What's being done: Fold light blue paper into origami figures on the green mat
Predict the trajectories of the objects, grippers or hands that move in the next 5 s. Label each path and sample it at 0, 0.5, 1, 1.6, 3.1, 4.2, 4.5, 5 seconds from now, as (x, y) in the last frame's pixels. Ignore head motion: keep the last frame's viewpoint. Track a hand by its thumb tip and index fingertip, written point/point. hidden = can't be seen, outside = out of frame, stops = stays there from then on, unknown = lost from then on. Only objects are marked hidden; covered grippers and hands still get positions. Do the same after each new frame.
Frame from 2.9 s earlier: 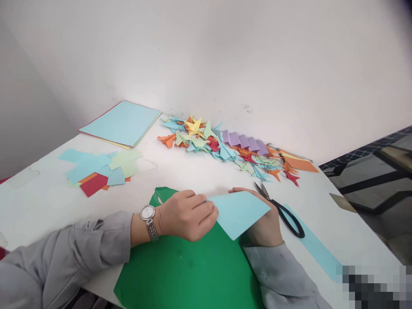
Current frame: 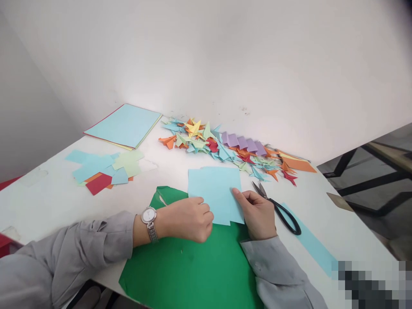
light blue paper sheet: (224, 195) (223, 195) (222, 192) (216, 200) (217, 188) (213, 183) (214, 183) (216, 186)
light blue paper sheet: (207, 194) (153, 165) (130, 166) stops
left hand: (209, 220)/(198, 224) (148, 190)/(139, 199) unknown
right hand: (234, 190)/(239, 204) (233, 191)/(239, 204) (235, 192)/(234, 198) (243, 188)/(231, 184) (222, 204)/(225, 187) (220, 201)/(221, 193) (228, 194)/(227, 201) (233, 192)/(233, 199)

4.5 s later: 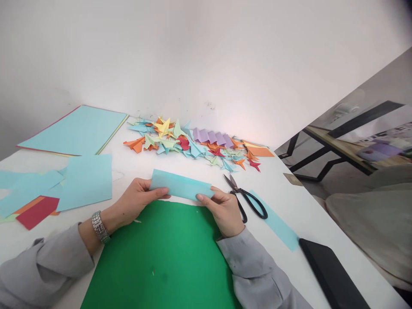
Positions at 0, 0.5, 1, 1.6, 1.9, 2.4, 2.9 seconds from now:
left hand: (170, 190)/(172, 193) (168, 186)/(165, 198) (195, 214)/(194, 192) (193, 216)/(190, 193) stops
right hand: (197, 195)/(198, 202) (203, 192)/(205, 198) (199, 189)/(203, 200) (204, 193)/(208, 183) (200, 197)/(199, 187) (205, 193)/(200, 189) (205, 196)/(200, 193)

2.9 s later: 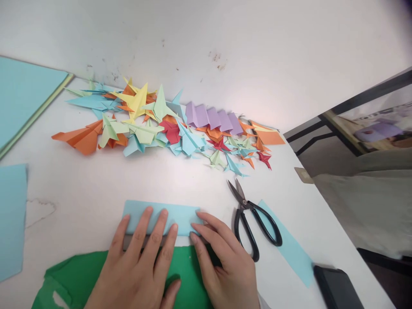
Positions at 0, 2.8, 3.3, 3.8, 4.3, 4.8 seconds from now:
light blue paper sheet: (163, 218) (168, 228) (169, 228) (174, 226) stops
left hand: (180, 270)/(178, 228) (164, 256)/(167, 242) (162, 254)/(167, 238) (158, 257)/(167, 239) (155, 264)/(171, 239) (156, 263)/(171, 239)

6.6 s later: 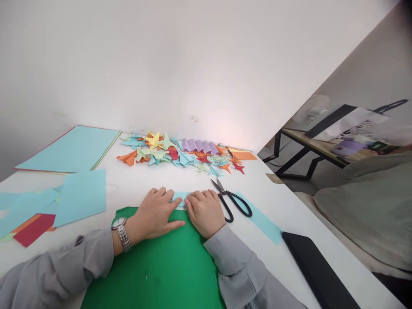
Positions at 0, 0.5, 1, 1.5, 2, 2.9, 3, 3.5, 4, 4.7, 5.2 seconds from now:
light blue paper sheet: (181, 200) (180, 197) (176, 199) (169, 199) (182, 198) (182, 199) (182, 200) (182, 201) (175, 198) (176, 192) (175, 193)
left hand: (184, 222)/(181, 202) (183, 221)/(181, 201) (172, 232)/(176, 205) (149, 223)/(159, 206) (173, 232)/(184, 201) (172, 235)/(183, 202) (172, 236)/(183, 202) (172, 233)/(182, 201) (166, 208)/(176, 199) (171, 196)/(172, 199) (168, 195)/(168, 198)
right hand: (186, 200)/(187, 200) (177, 207)/(180, 201) (182, 205)/(182, 204) (182, 206)/(183, 204) (182, 206)/(182, 202) (175, 220)/(181, 206) (183, 216)/(186, 207) (200, 207)/(198, 208) (175, 208)/(178, 207) (178, 197)/(174, 197) (182, 196)/(178, 196)

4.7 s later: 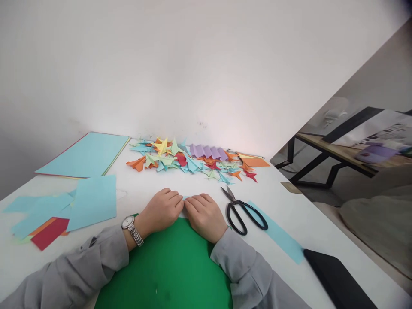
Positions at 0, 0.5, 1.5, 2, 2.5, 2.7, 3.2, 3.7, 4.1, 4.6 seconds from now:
left hand: (180, 204)/(181, 206) (177, 203)/(177, 206) (175, 201)/(175, 204) (180, 208)/(177, 210) (183, 211)/(179, 214) (182, 211)/(178, 215) (179, 208)/(174, 213) (177, 207)/(173, 214) stops
right hand: (187, 205)/(184, 205) (192, 204)/(188, 204) (203, 199)/(200, 201) (191, 207)/(186, 202) (188, 210)/(182, 209) (189, 210)/(182, 209) (194, 206)/(186, 205) (199, 200)/(192, 200) (202, 198)/(194, 196) (210, 196)/(202, 193)

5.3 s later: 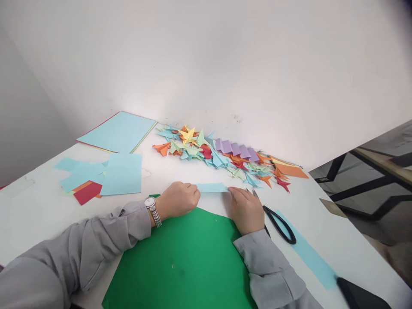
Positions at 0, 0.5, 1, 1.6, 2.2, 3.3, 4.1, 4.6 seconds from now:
light blue paper sheet: (207, 187) (208, 187) (209, 184) (206, 189) (202, 188) (211, 201) (215, 192) (207, 195)
left hand: (195, 195)/(192, 198) (192, 192)/(189, 195) (189, 184)/(185, 187) (197, 192)/(196, 193) (193, 190)/(191, 193) (208, 209)/(206, 205) (196, 180)/(199, 181) (206, 181)/(199, 192)
right hand: (235, 193)/(227, 189) (237, 193)/(228, 189) (240, 193)/(231, 188) (225, 195)/(216, 192) (224, 195)/(220, 188) (223, 193)/(220, 188) (220, 197)/(220, 183) (200, 206)/(205, 215)

